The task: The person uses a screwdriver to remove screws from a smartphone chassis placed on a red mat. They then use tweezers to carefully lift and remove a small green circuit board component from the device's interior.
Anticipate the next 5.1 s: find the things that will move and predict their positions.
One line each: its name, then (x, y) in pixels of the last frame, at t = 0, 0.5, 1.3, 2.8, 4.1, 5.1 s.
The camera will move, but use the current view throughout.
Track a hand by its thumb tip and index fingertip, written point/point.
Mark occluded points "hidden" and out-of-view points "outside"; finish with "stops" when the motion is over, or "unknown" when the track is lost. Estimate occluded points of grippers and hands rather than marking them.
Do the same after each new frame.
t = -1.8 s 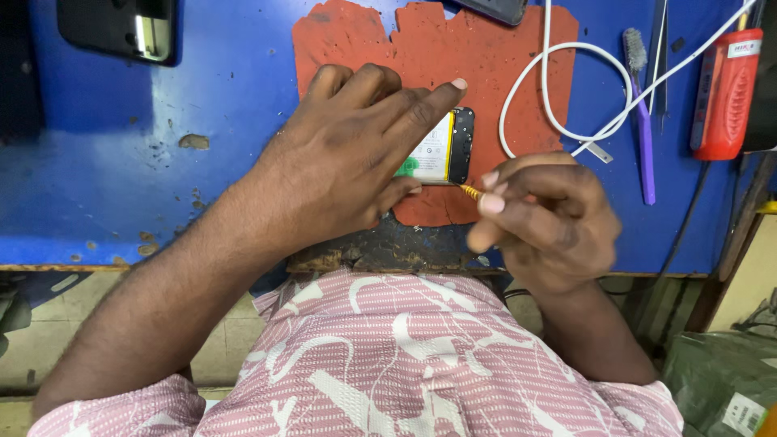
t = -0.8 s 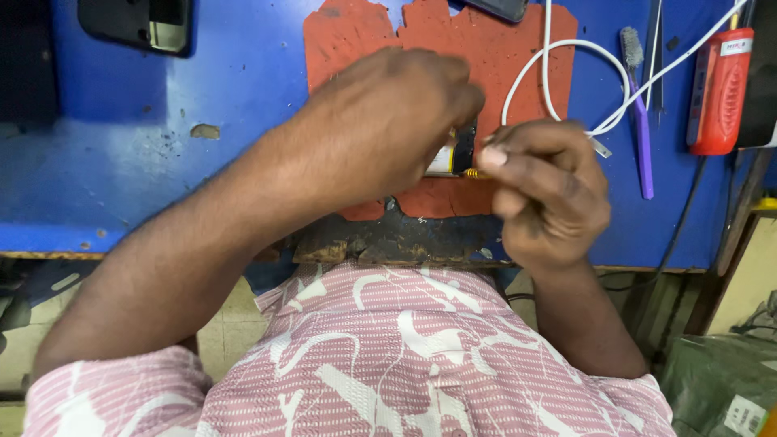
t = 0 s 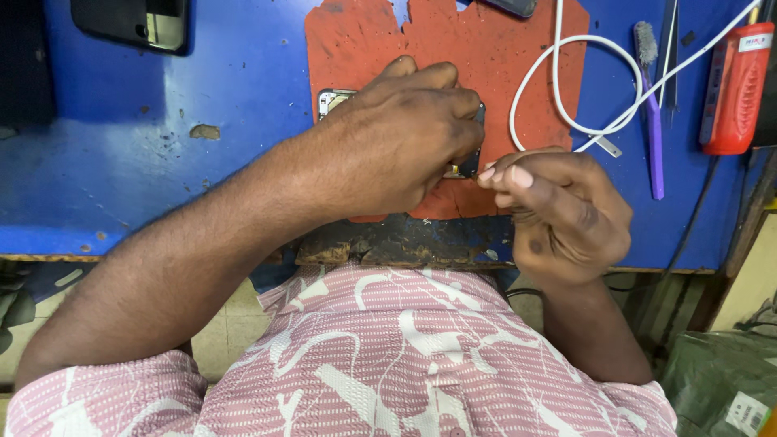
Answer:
gold precision screwdriver: (495, 182) (504, 185) (515, 182) (501, 174) (543, 175) (517, 168)
left hand: (438, 166)/(454, 155) (445, 187)/(458, 156) (445, 159)/(452, 141) (443, 158)/(456, 142) (470, 176)/(465, 157) (463, 161)/(465, 144)
right hand: (508, 180)/(513, 177) (517, 192)/(548, 170) (522, 172)/(551, 159) (531, 170)/(528, 161) (540, 180)/(596, 152) (538, 148)/(548, 131)

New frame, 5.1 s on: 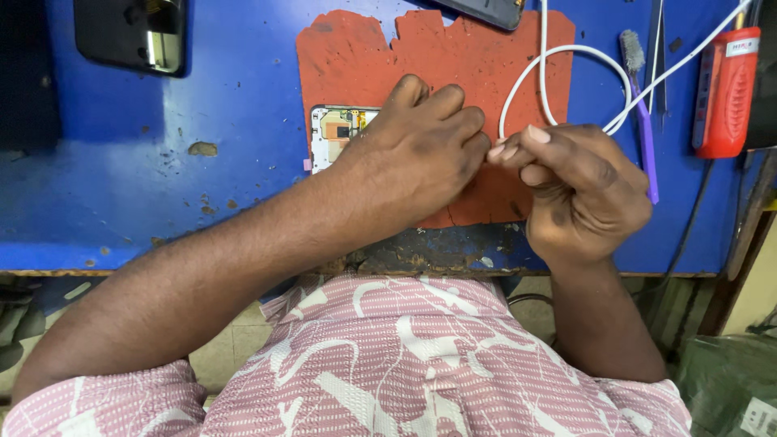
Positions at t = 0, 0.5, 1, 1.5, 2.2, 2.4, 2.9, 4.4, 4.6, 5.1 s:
gold precision screwdriver: (505, 172) (495, 169) (497, 168) (520, 154) (523, 165) (530, 151) (519, 146) (514, 142) (518, 137) (506, 142)
left hand: (457, 167)/(458, 152) (392, 61)/(382, 52) (383, 44)/(382, 32) (454, 136)/(458, 114) (461, 174)/(465, 136) (450, 150)/(464, 127) (443, 146)/(457, 106) stops
right hand: (527, 153)/(533, 137) (534, 167)/(526, 156) (537, 169)/(528, 159) (538, 159)/(546, 117) (526, 153)/(556, 130) (529, 141)/(568, 108) (510, 137)/(542, 115) (529, 120)/(525, 109) (538, 117)/(536, 98) (520, 137)/(538, 105)

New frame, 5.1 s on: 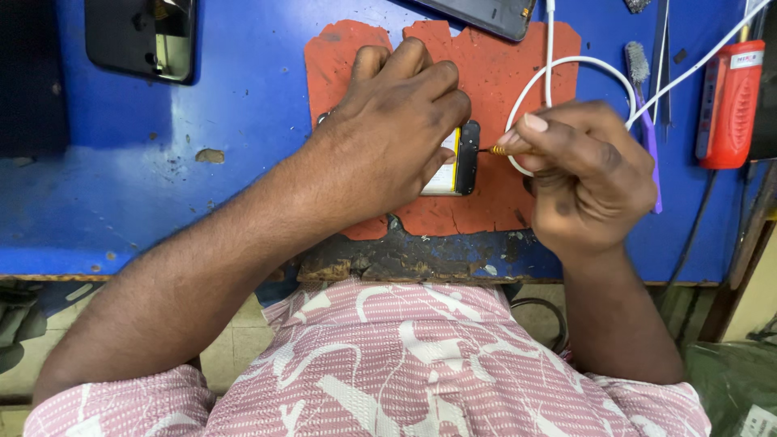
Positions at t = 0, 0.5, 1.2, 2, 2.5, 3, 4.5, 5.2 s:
gold precision screwdriver: (503, 149) (532, 151) (522, 144) (477, 149) hidden hidden (526, 134) (489, 147)
left hand: (443, 155)/(456, 119) (439, 157)/(460, 119) (387, 71)/(405, 66) (396, 75)/(398, 76) (393, 46)/(395, 34) (444, 141)/(456, 113) (417, 105)/(429, 99) (390, 76)/(389, 66)
right hand: (516, 144)/(532, 113) (528, 150)/(563, 111) (511, 140)/(547, 101) (478, 163)/(493, 138) (506, 143)/(480, 137) (515, 124)/(499, 119) (514, 128)/(554, 92) (510, 145)/(507, 140)

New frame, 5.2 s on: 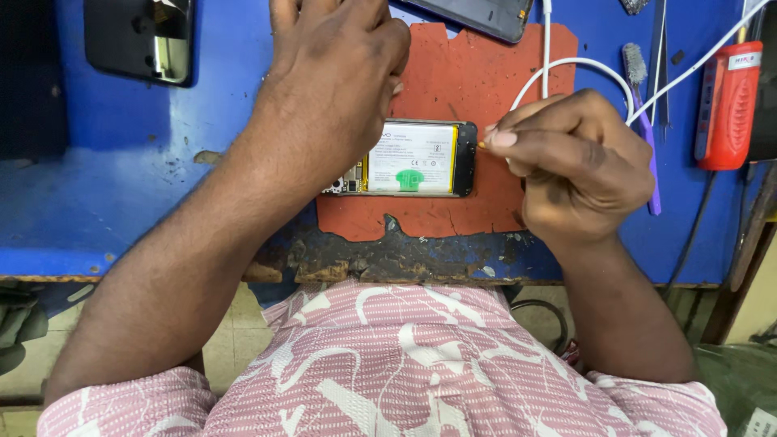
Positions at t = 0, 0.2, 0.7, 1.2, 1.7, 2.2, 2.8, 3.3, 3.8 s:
gold precision screwdriver: (484, 144) (483, 141) (480, 133) (494, 130) (509, 128) (518, 138) (516, 115) (520, 119) (509, 122)
left hand: (387, 77)/(386, 67) (389, 78)/(390, 68) (409, 75)/(411, 68) (436, 156)/(457, 117) (438, 154)/(456, 118) (439, 153)/(456, 120) (389, 75)/(387, 84) (384, 74)/(385, 72) (379, 65)/(383, 76)
right hand: (505, 142)/(501, 136) (505, 139)/(496, 130) (514, 126)/(499, 119) (523, 119)/(505, 115) (504, 132)/(517, 96) (530, 123)/(539, 97) (512, 108)/(540, 73) (517, 108)/(540, 77) (513, 108)/(518, 83)

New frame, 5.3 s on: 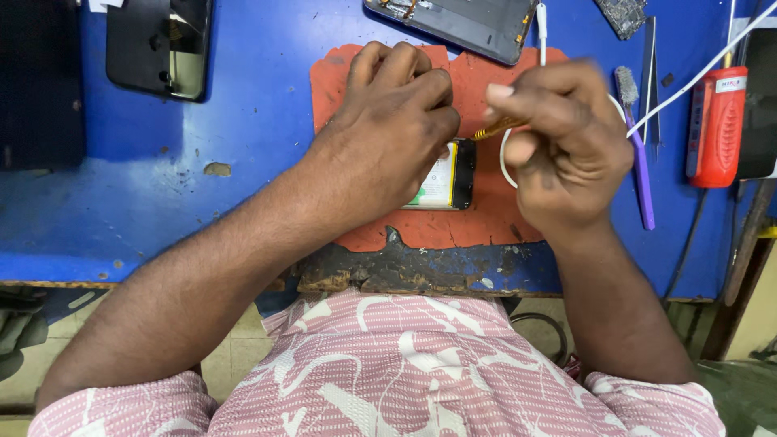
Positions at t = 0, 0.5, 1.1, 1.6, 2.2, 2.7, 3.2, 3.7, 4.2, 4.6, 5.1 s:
gold precision screwdriver: (498, 129) (494, 134) (519, 140) (523, 133) (515, 135) (508, 136) (516, 131) (514, 126) (508, 134) (524, 136) (526, 164)
left hand: (437, 144)/(439, 136) (437, 140)/(437, 138) (451, 153)/(449, 133) (400, 93)/(394, 87) (399, 97)/(394, 84) (414, 100)/(408, 79) (428, 103)/(428, 94) (456, 156)/(463, 128) (455, 160)/(458, 127) (464, 159)/(467, 125) (390, 88)/(394, 84)
right hand: (508, 132)/(497, 102) (500, 121)/(503, 94) (507, 133)/(542, 98) (509, 133)/(540, 88) (529, 157)/(496, 132) (535, 119)/(523, 109) (527, 132)/(524, 103) (519, 122)/(521, 91) (507, 127)/(519, 91) (512, 126)/(545, 89) (516, 157)/(545, 122)

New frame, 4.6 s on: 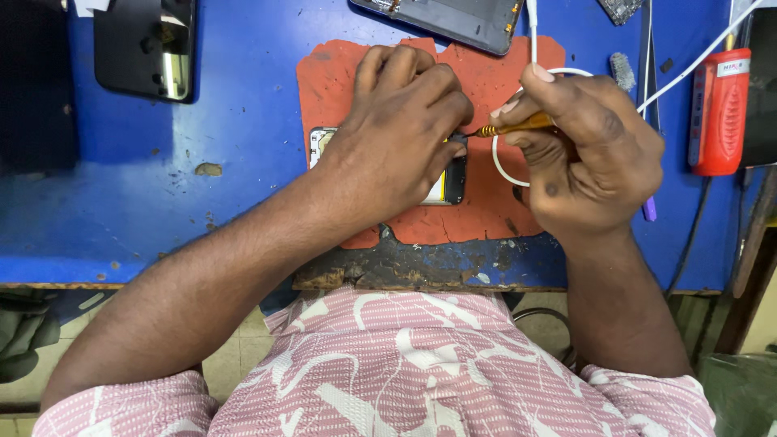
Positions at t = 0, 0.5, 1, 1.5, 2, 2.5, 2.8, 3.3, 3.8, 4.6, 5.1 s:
gold precision screwdriver: (516, 125) (519, 154) (516, 167) (509, 171) (487, 170) (509, 175) (533, 148) (535, 146) (535, 144) (535, 148) (513, 167)
left hand: (458, 151)/(460, 117) (381, 82)/(386, 78) (387, 78)/(389, 74) (423, 108)/(422, 104) (449, 166)/(454, 138) (449, 172)/(453, 140) (446, 175)/(454, 142) (442, 173)/(454, 139) (442, 172)/(454, 141) (442, 175)/(455, 141) (439, 168)/(450, 140)
right hand: (504, 116)/(536, 77) (510, 147)/(536, 111) (501, 166)/(526, 128) (499, 165)/(520, 134) (498, 166)/(500, 152) (511, 165)/(529, 146) (530, 145)/(566, 117) (537, 139)/(573, 117) (541, 135)/(572, 113) (541, 139)/(574, 125) (529, 168)/(524, 159)

